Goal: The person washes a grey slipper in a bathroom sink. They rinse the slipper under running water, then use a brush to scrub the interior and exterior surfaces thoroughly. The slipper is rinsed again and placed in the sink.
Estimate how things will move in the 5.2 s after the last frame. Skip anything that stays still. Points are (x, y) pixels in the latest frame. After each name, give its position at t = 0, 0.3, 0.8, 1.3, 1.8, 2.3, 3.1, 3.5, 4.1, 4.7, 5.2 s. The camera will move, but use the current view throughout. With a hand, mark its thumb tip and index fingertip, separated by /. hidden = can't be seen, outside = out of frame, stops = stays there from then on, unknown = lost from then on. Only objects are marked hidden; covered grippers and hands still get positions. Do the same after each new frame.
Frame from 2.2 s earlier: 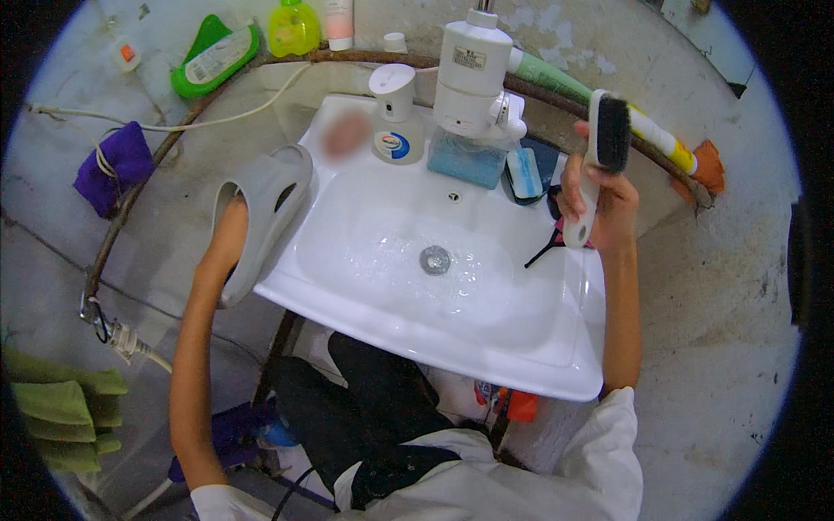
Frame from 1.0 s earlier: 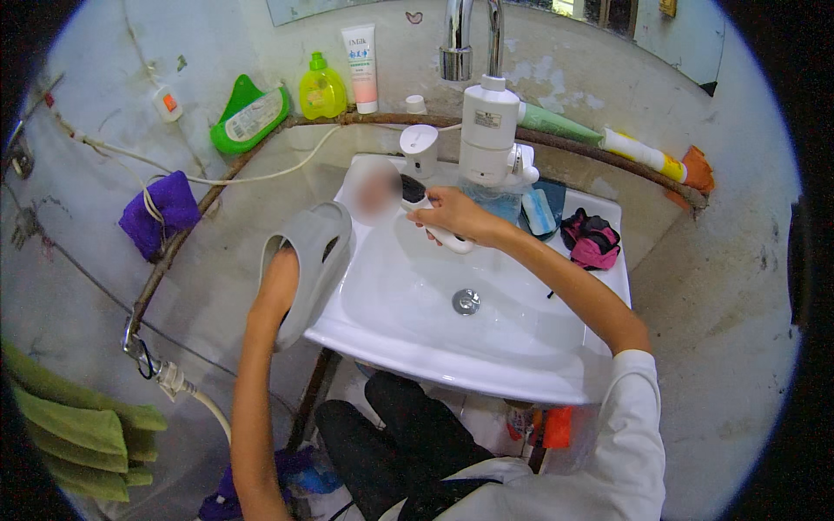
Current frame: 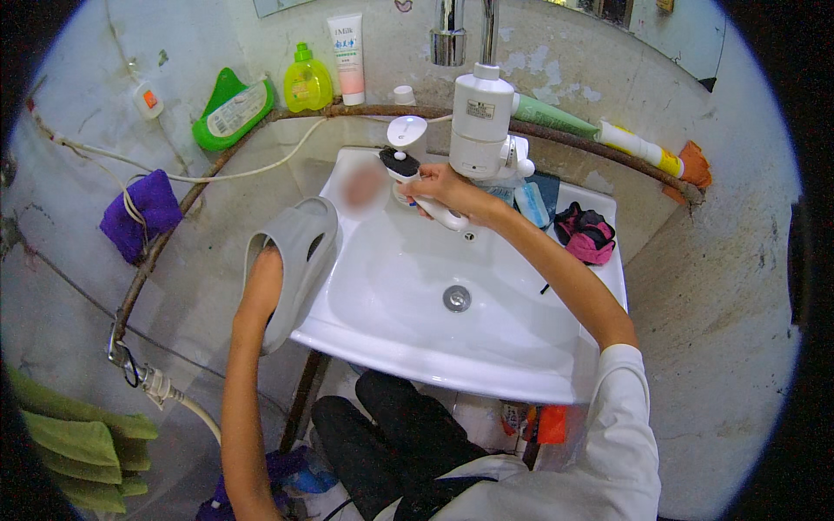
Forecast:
grey slipper: (293, 271) (292, 271) (292, 270) (410, 315) (450, 328) (448, 329) (439, 334) (447, 326) (446, 328) (437, 331) (431, 328)
white scrub brush with black bristles: (421, 188) (423, 191) (447, 229) (485, 257) (501, 303) (491, 315) (467, 288) (473, 268) (470, 275) (465, 274) (450, 263)
right hand: (397, 188)/(408, 194) (401, 196)/(407, 196) (444, 242)/(430, 226) (502, 274)/(477, 240) (516, 323)/(494, 289) (507, 341)/(484, 307) (484, 313)/(464, 278) (485, 283)/(471, 252) (486, 293)/(471, 264) (480, 283)/(465, 258) (474, 279)/(456, 250)

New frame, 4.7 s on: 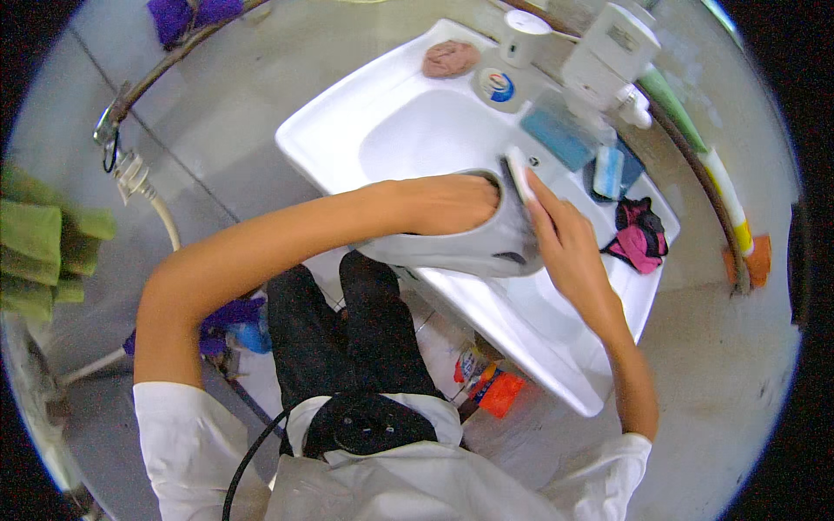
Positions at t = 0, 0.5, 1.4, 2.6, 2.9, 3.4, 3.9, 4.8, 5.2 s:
grey slipper: (463, 234) (459, 228) (514, 218) (470, 226) (458, 232) (466, 231) (466, 230) (462, 225) (462, 221)
white scrub brush with black bristles: (525, 190) (518, 169) (571, 209) (524, 164) (533, 255) (552, 254) (517, 226) (540, 249) (532, 260)
left hand: (490, 239)/(497, 226) (491, 224)/(490, 217) (526, 225)/(524, 211) (495, 228)/(495, 216) (496, 222)/(492, 217) (495, 225)/(493, 218) (496, 211)/(502, 200) (496, 218)/(497, 214) (494, 213)/(493, 210)
right hand: (536, 208)/(533, 175) (534, 199)/(530, 160) (583, 239)/(579, 206) (537, 185)/(535, 149) (540, 273)/(538, 224) (555, 270)/(556, 228) (515, 262)/(512, 208) (545, 275)/(519, 248) (534, 277)/(525, 258)

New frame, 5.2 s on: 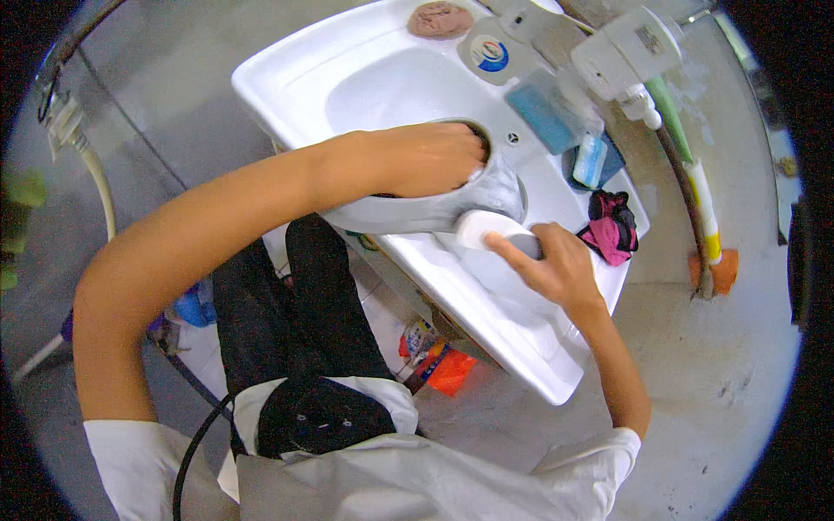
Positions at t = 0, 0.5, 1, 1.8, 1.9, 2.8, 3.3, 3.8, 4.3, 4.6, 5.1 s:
grey slipper: (427, 189) (424, 181) (425, 184) (426, 184) (428, 185) (422, 183) (440, 179) (437, 184) (439, 202) (445, 230) (438, 250)
white scrub brush with black bristles: (502, 237) (439, 236) (410, 240) (523, 232) (511, 236) (497, 144) (527, 169) (533, 198) (544, 201) (540, 194) (540, 206)
left hand: (464, 183)/(463, 180) (461, 179)/(460, 170) (461, 178)/(460, 173) (460, 186)/(462, 181) (462, 189)/(464, 184) (457, 176)/(469, 167) (470, 181)/(479, 169) (469, 180)/(470, 175) (448, 207)/(455, 199) (429, 246)/(440, 241) (406, 252)/(426, 250)
right hand: (502, 256)/(495, 235) (473, 254)/(432, 242) (455, 256)/(397, 242) (520, 250)/(498, 235) (508, 253)/(492, 239) (494, 179)/(500, 125) (524, 202)/(529, 150) (538, 219)/(531, 173) (550, 230)/(539, 176) (549, 229)/(536, 176) (550, 230)/(526, 187)

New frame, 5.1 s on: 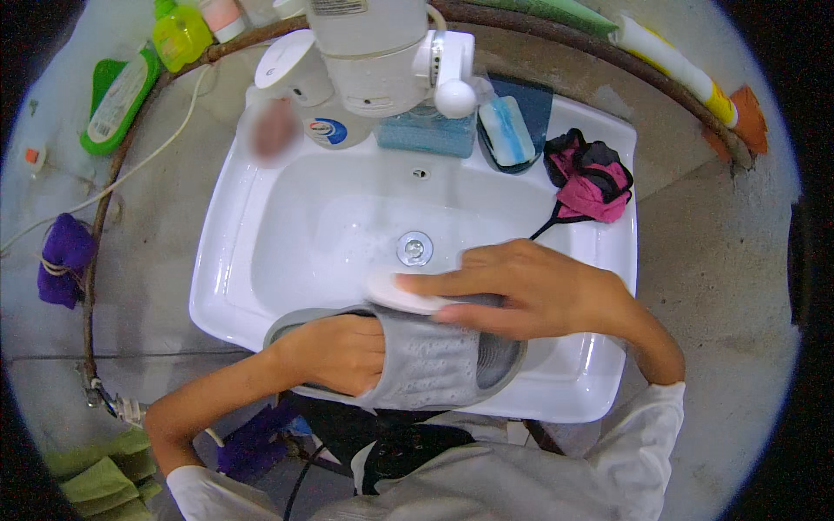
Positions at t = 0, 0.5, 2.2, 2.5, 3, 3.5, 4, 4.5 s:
grey slipper: (397, 354) (398, 363) (396, 353) (387, 353) (388, 348) (387, 350) (378, 347) (371, 346)
white scrub brush with black bristles: (433, 297) (464, 318) (451, 374) (429, 356) (422, 330) (403, 325) (421, 331) (388, 348)
left hand: (369, 375)/(386, 363) (363, 386)/(371, 379) (393, 361)/(404, 345) (387, 358)/(395, 342) (385, 352)/(392, 339) (387, 351)/(394, 340) (404, 358)/(417, 344) (393, 355)/(402, 328)
right hand: (452, 320)/(412, 283) (490, 344)/(444, 309) (471, 399)/(429, 368) (453, 393)/(414, 351) (449, 363)/(415, 312) (431, 361)/(399, 306) (438, 361)/(409, 309) (408, 376)/(372, 328)

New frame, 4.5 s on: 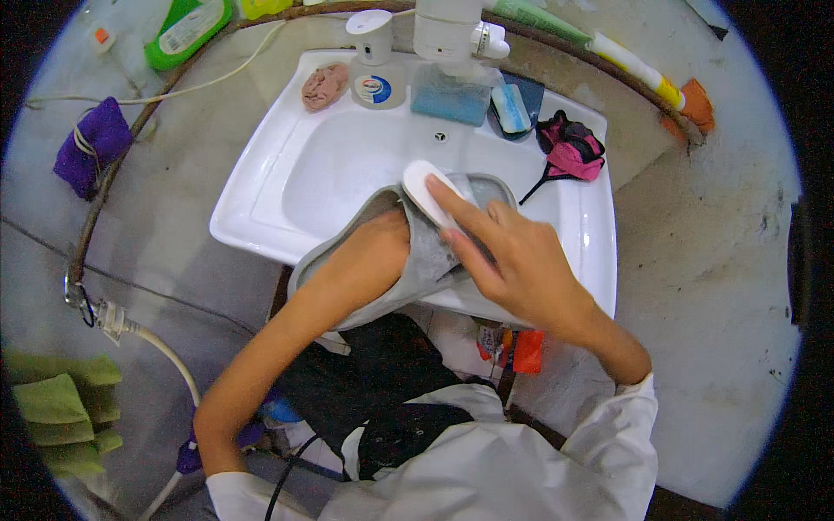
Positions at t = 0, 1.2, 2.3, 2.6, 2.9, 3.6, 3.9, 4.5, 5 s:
grey slipper: (404, 250) (280, 209) (280, 204) (281, 211) (281, 207) (282, 203) (280, 196) stops
white scrub brush with black bristles: (443, 208) (317, 168) (297, 143) (234, 134) (290, 142) (234, 137) (270, 160) (271, 138) (273, 118)
left hand: (425, 258)/(434, 234) (285, 191)/(277, 161) (291, 189)/(290, 175) (287, 192)/(287, 181) (293, 191)/(292, 178) stops
right hand: (455, 244)/(436, 184) (326, 187)/(309, 153) (297, 156)/(284, 133) (243, 144)/(232, 123) (288, 155)/(274, 131) (243, 145)/(231, 128) (272, 167)/(256, 145) (269, 144)/(264, 128) (276, 126)/(267, 109)

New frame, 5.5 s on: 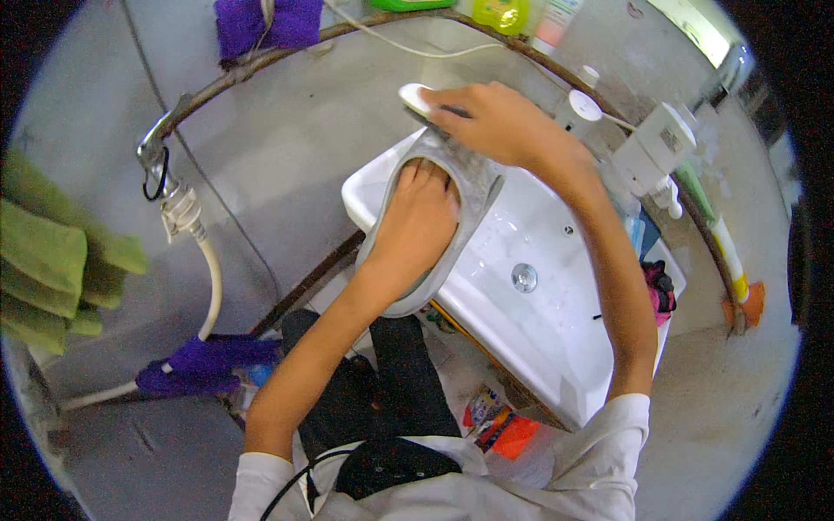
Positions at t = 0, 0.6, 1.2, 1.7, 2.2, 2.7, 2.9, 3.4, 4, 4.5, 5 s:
white scrub brush with black bristles: (437, 107) (435, 116) (402, 130) (409, 121) (435, 119) (452, 117) (434, 127) (496, 169) (507, 198) (478, 145) (444, 121)
left hand: (454, 201)/(453, 177) (463, 206)/(462, 183) (466, 202)/(465, 184) (466, 205)/(464, 190) (469, 205)/(467, 187) (467, 207)/(465, 191) (462, 206)/(461, 188) (457, 213)/(457, 198) (453, 214)/(452, 194) (442, 210)/(445, 189) (441, 206)/(441, 169)
right hand: (443, 119)/(437, 100) (433, 126)/(427, 110) (407, 142)/(398, 124) (407, 138)/(406, 124) (437, 130)/(431, 112) (457, 129)/(449, 114) (444, 139)/(436, 120) (499, 187)/(485, 153) (511, 216)/(496, 175) (483, 166)/(470, 131) (454, 140)/(437, 108)

